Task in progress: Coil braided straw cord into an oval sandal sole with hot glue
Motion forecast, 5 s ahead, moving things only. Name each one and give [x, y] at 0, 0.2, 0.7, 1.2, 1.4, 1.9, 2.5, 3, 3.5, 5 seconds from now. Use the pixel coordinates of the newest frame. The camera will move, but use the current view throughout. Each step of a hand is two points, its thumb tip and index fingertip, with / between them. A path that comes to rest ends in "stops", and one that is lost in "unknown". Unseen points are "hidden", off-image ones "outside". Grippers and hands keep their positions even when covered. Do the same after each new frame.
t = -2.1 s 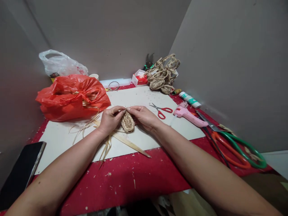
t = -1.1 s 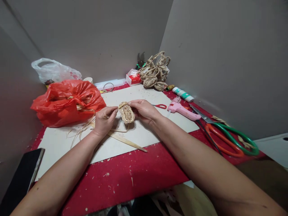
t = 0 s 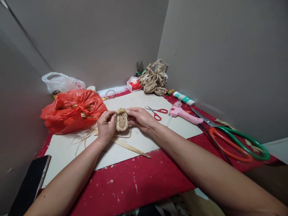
oval woven straw sole: [122, 121] [121, 121] [121, 122] [144, 104] stops
split pale straw strip: [112, 137] [112, 137] [113, 131] [116, 123] [118, 122] [121, 125] [125, 129] [116, 123] [117, 123] [110, 132]
left hand: [115, 115]/[117, 115] [115, 115]/[116, 114] [115, 115]/[114, 115] [115, 113]/[112, 115] [118, 116]/[116, 117] [124, 120]/[123, 121] [120, 115]/[118, 115] [105, 110]/[104, 112] [107, 111]/[106, 112] [113, 114]/[112, 114]
right hand: [124, 112]/[124, 113] [124, 113]/[122, 113] [122, 117]/[120, 113] [146, 95]/[145, 93] [150, 92]/[149, 89] [121, 114]/[122, 118] [118, 121]/[120, 123] [122, 120]/[129, 125] [139, 100]/[140, 98] [128, 111]/[123, 108]

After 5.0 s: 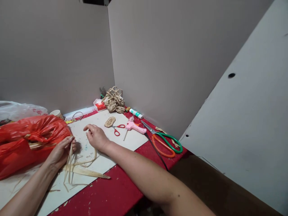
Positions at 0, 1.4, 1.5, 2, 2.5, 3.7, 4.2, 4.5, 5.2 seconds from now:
split pale straw strip: [70, 160] [74, 166] [74, 164] [74, 163] [74, 162] [79, 166] [80, 167] [83, 167] [84, 165]
left hand: [74, 139]/[73, 140] [77, 141]/[76, 142] [77, 141]/[76, 142] [78, 141]/[77, 142] [77, 141]/[77, 142] [81, 144]/[79, 141] [83, 146]/[79, 147] [85, 147]/[82, 148] [71, 129]/[70, 135]
right hand: [89, 134]/[84, 132] [87, 140]/[88, 141] [87, 141]/[88, 141] [88, 141]/[88, 141] [88, 142]/[87, 143] [89, 141]/[84, 139] [90, 140]/[84, 139] [90, 139]/[85, 139] [87, 138]/[89, 140]

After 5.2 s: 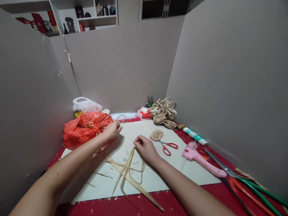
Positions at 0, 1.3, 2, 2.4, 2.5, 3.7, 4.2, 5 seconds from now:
split pale straw strip: [127, 166] [127, 165] [129, 160] [127, 162] stops
white and green glue stick: [195, 136] [195, 136] [195, 136] [195, 136] [195, 136] [192, 133] [191, 131] [146, 142]
left hand: [120, 128]/[118, 133] [135, 132]/[135, 134] [142, 136]/[136, 139] [139, 131]/[131, 137] [136, 130]/[131, 136] [137, 135]/[137, 135] [137, 136]/[136, 135] [142, 135]/[145, 138]
right hand: [134, 142]/[136, 144] [134, 140]/[140, 149] [136, 138]/[148, 143] [148, 125]/[148, 136] [148, 122]/[150, 130] [197, 137]/[199, 134] [188, 129]/[190, 127] [156, 142]/[157, 139]

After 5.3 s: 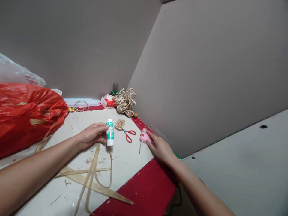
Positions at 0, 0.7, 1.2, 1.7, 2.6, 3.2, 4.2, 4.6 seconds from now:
white and green glue stick: [110, 133] [110, 135] [110, 136] [111, 136] [113, 133] [112, 134] [116, 133] [117, 131]
pink hot glue gun: [145, 137] [153, 130] stops
left hand: [112, 128]/[110, 131] [111, 129]/[109, 133] [111, 129]/[110, 132] [110, 130]/[109, 131] [111, 129]/[113, 131] [112, 135]/[115, 130] stops
right hand: [147, 142]/[147, 133] [154, 131]/[151, 133] [154, 131]/[156, 136] [118, 135]/[120, 137] [129, 127]/[129, 134] [123, 134]/[124, 137] [121, 137]/[123, 141] [132, 125]/[130, 125]

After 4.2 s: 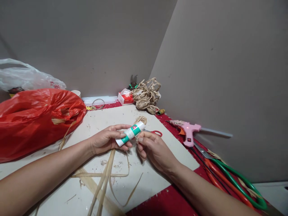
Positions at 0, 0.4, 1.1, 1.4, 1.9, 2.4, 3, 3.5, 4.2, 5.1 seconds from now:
white and green glue stick: [130, 134] [132, 131] [127, 136] [118, 137] [120, 138] [122, 140] [121, 137] [131, 137] [134, 132] [133, 129]
left hand: [126, 136]/[132, 128] [128, 137]/[130, 129] [123, 124]/[126, 123] [123, 124]/[126, 126] [126, 126]/[126, 130] [130, 131]/[129, 130] [127, 127]/[129, 133] [129, 129]/[132, 136] [133, 133]/[135, 134] [131, 131]/[134, 130]
right hand: [137, 139]/[141, 144] [153, 124]/[149, 124] [139, 135]/[139, 135] [145, 132]/[145, 143] [130, 143]/[132, 145] [128, 145]/[132, 152] [142, 133]/[144, 150] [140, 131]/[141, 131] [143, 128]/[139, 138] [140, 133]/[142, 139]

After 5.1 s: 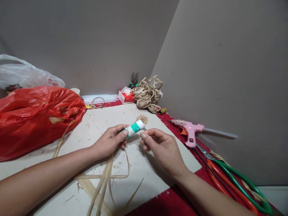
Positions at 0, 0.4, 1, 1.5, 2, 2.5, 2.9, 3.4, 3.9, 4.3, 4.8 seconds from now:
white and green glue stick: [133, 128] [123, 125] [129, 128] [132, 140] [130, 133] [162, 112] [148, 124] [127, 135] [125, 136] [125, 135] [124, 132]
left hand: [131, 131]/[134, 129] [123, 124]/[126, 129] [129, 128]/[127, 136] [129, 135]/[133, 140] [129, 127]/[134, 131] [121, 124]/[113, 132] [126, 132]/[121, 138] [127, 125]/[129, 131] [131, 128]/[128, 132] [131, 129]/[126, 132] [128, 126]/[124, 127]
right hand: [140, 134]/[142, 139] [144, 129]/[147, 135] [165, 121]/[166, 129] [166, 116]/[171, 125] [141, 133]/[136, 130] [161, 116]/[162, 110] [150, 126]/[146, 119] [139, 149]/[130, 137] [139, 139]/[135, 132] [135, 145]/[136, 154] [133, 152]/[135, 162]

